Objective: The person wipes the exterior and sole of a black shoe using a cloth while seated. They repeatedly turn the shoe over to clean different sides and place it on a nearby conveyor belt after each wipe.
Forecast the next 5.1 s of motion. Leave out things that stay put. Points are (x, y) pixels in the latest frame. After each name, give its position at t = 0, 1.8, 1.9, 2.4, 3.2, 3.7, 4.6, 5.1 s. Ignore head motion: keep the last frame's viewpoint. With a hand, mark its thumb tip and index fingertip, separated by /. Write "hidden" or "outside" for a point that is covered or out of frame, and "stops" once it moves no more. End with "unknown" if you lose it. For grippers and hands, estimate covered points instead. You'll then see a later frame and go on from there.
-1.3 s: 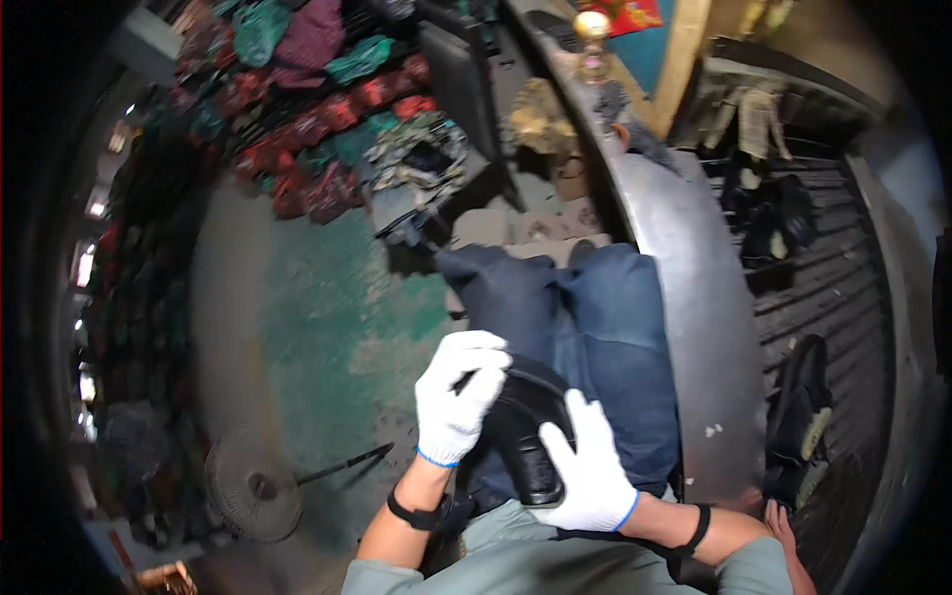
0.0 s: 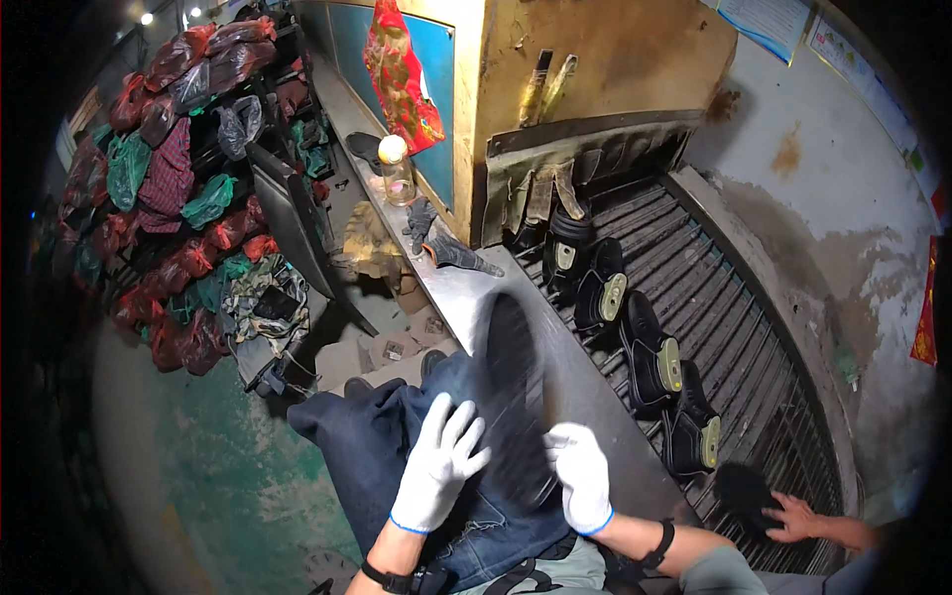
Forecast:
black leather shoe on a last: (601, 289) (459, 474) (456, 477) (447, 473) (447, 474) (452, 454) (433, 453) (411, 463)
black rubber sole: (510, 396) (365, 427) (363, 427) (378, 414) (443, 473) (474, 510) (440, 471) (418, 537)
left hand: (451, 455)/(456, 406) (346, 458)/(393, 372) (345, 462)/(395, 373) (348, 461)/(407, 374) (502, 563)/(515, 543) (506, 559)/(511, 542) (423, 472)/(398, 459) (467, 547)/(356, 475)
right hand: (565, 441)/(561, 411) (493, 553)/(501, 467) (490, 552)/(494, 468) (482, 549)/(490, 460) (454, 417)/(426, 398) (497, 548)/(454, 532) (462, 471)/(458, 430) (470, 520)/(455, 497)

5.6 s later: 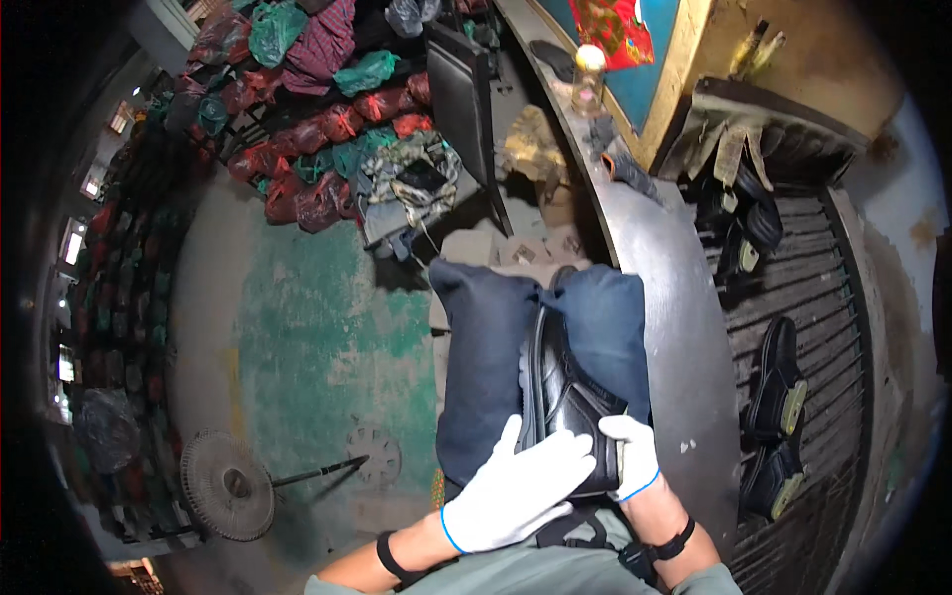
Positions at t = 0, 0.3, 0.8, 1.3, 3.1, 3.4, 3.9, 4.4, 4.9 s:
black leather shoe on a last: (571, 405) (591, 373) (566, 370) (495, 416) hidden hidden hidden hidden hidden
black rubber sole: (533, 390) (544, 359) (520, 325) (474, 375) hidden hidden hidden hidden hidden
black rubber sole: hidden hidden hidden hidden hidden (766, 189) (721, 262) (671, 268) (671, 268)
black leather shoe on a last: (747, 245) (747, 245) (747, 245) (747, 245) (747, 245) (747, 245) (747, 245) (755, 273) (694, 312)
left hand: (565, 512)/(581, 463) (486, 398)/(532, 391) (518, 368)/(542, 356) (481, 406)/(463, 321) (570, 367)/(575, 346) (562, 383)/(549, 344) (564, 332)/(560, 303) (553, 338)/(573, 311) (554, 292)/(580, 271)
right hand: (608, 426)/(567, 409) (608, 433)/(612, 349) (560, 461)/(617, 380) (488, 476)/(506, 364) (719, 296)/(758, 273) (744, 207)/(764, 191) (670, 363)/(698, 332) (763, 287)/(756, 277) (702, 396)/(701, 332)

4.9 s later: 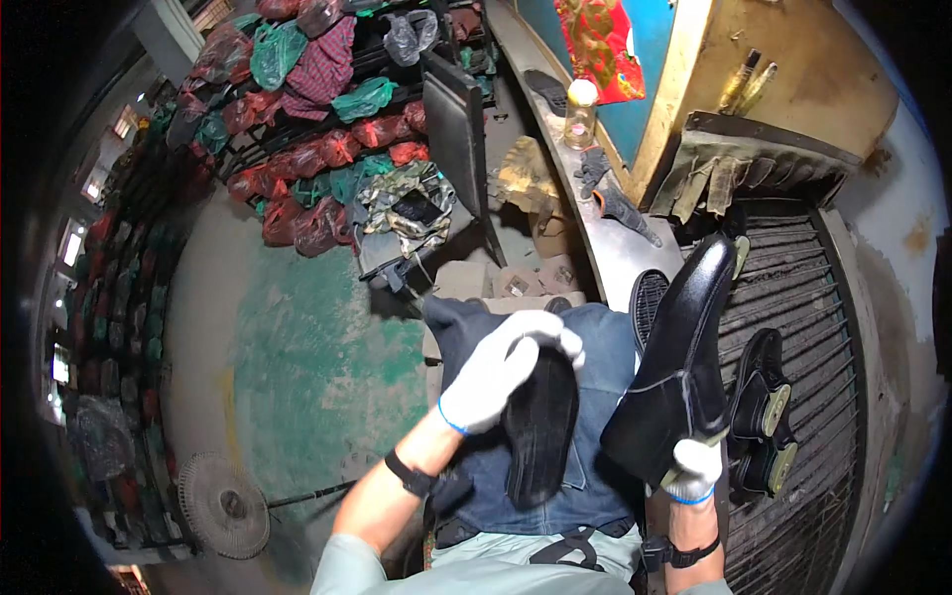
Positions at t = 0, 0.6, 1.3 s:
black rubber sole: (540, 424) (535, 334) (538, 369)
black leather shoe on a last: (677, 372) (565, 431) (593, 435)
left hand: (532, 354)/(561, 328) (512, 348)/(568, 300) (547, 335)/(567, 290)
right hand: (683, 449)/(686, 383) (560, 527)/(619, 435) (602, 519)/(619, 429)

